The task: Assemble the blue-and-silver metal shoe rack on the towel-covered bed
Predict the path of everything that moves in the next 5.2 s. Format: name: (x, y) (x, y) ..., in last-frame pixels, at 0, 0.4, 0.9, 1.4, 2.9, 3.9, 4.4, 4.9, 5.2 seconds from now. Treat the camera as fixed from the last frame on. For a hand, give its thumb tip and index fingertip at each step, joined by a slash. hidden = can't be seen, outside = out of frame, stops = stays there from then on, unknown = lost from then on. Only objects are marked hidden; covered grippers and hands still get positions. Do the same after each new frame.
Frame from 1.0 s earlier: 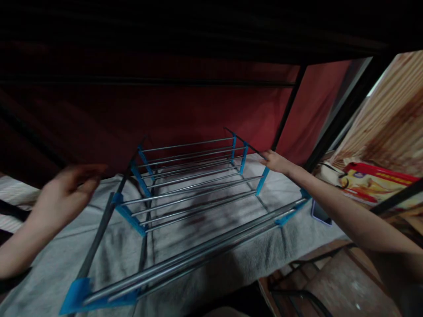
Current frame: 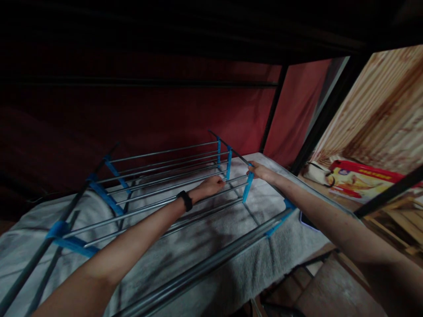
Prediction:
blue-and-silver metal shoe rack: (178, 201) (178, 202) (180, 201) (181, 204) hidden (177, 212) stops
left hand: (226, 184)/(223, 189) (226, 184)/(225, 187) (231, 182)/(232, 183) (232, 182)/(234, 184) (188, 208)/(193, 203) (73, 224)/(81, 229) (73, 224)/(82, 231) (77, 221)/(85, 229) (77, 222)/(85, 229)

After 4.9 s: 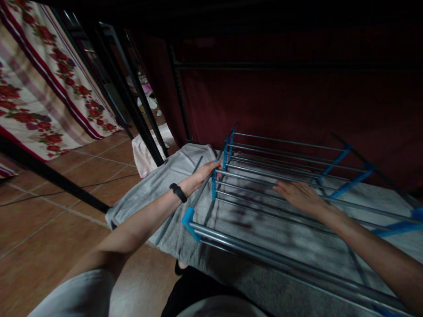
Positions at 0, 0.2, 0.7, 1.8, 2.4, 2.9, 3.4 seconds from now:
blue-and-silver metal shoe rack: (284, 198) (283, 198) (275, 195) (277, 190) stops
left hand: (220, 162)/(221, 168) (221, 163)/(221, 169) (224, 167)/(221, 164) (228, 171)/(227, 171) stops
right hand: (275, 188)/(279, 193) (273, 189)/(277, 194) (272, 189)/(274, 187) outside/(420, 195) (418, 205)/(402, 204) (413, 203)/(400, 204) (407, 205)/(401, 204)

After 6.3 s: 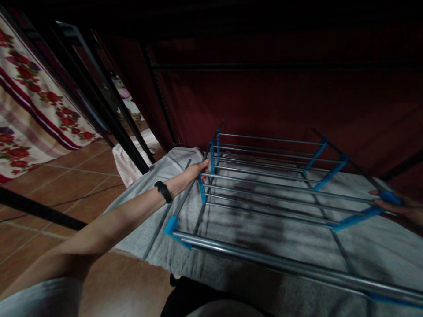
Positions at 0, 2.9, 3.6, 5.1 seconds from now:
blue-and-silver metal shoe rack: (274, 194) (258, 193) (258, 194) (257, 186)
left hand: (210, 160)/(208, 173) (216, 160)/(213, 155) unknown
right hand: (373, 201)/(370, 193) (382, 201)/(375, 195) (386, 202)/(375, 196) (338, 225)/(341, 225)

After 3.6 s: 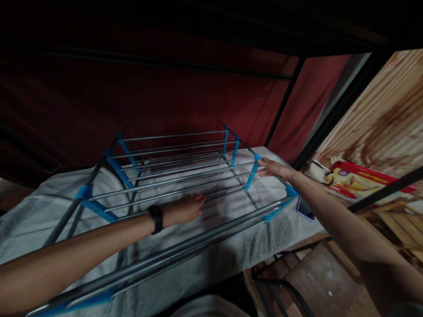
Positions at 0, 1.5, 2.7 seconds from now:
blue-and-silver metal shoe rack: (185, 192) (187, 184) (188, 183)
right hand: (257, 162)/(255, 161) (248, 188)/(249, 187) (247, 186)/(244, 186)

